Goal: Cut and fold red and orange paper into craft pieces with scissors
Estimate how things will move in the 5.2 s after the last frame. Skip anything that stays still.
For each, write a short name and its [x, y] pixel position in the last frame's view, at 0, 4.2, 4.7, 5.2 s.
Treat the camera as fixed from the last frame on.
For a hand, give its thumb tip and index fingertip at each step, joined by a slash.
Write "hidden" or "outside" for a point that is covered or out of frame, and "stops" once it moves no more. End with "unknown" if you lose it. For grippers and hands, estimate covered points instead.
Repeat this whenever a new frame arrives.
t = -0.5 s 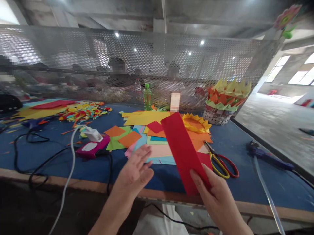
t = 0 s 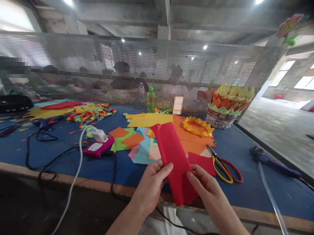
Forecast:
left hand: [177, 163]/[181, 159] [163, 134]/[162, 124] [155, 124]/[154, 122] [178, 137]/[179, 132]

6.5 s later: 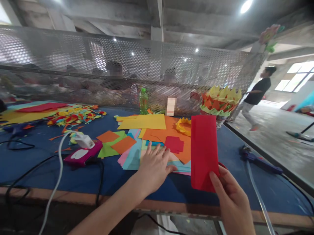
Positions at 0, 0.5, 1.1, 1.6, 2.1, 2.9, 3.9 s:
large folded red paper sheet: [205, 153] [192, 150] [170, 152] [166, 160] [164, 168] [163, 164] [161, 165]
left hand: [177, 166]/[171, 151] [171, 178]/[173, 176] [169, 158]/[168, 151] [161, 163]/[162, 152] [142, 158]/[146, 146] [139, 159]/[141, 147] [142, 167]/[141, 155]
right hand: [210, 173]/[209, 164] [199, 171]/[202, 162] [187, 176]/[189, 166] [193, 172]/[188, 166] [192, 172]/[189, 173] [191, 172]/[187, 171] [180, 174]/[178, 169]

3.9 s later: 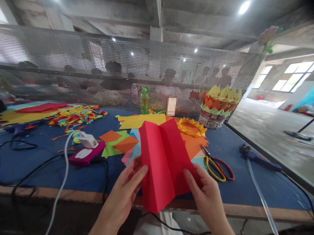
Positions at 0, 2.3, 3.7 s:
large folded red paper sheet: [165, 163] [144, 168] [155, 162]
left hand: [147, 165]/[145, 153] [144, 170]/[142, 165] [148, 161]/[147, 152]

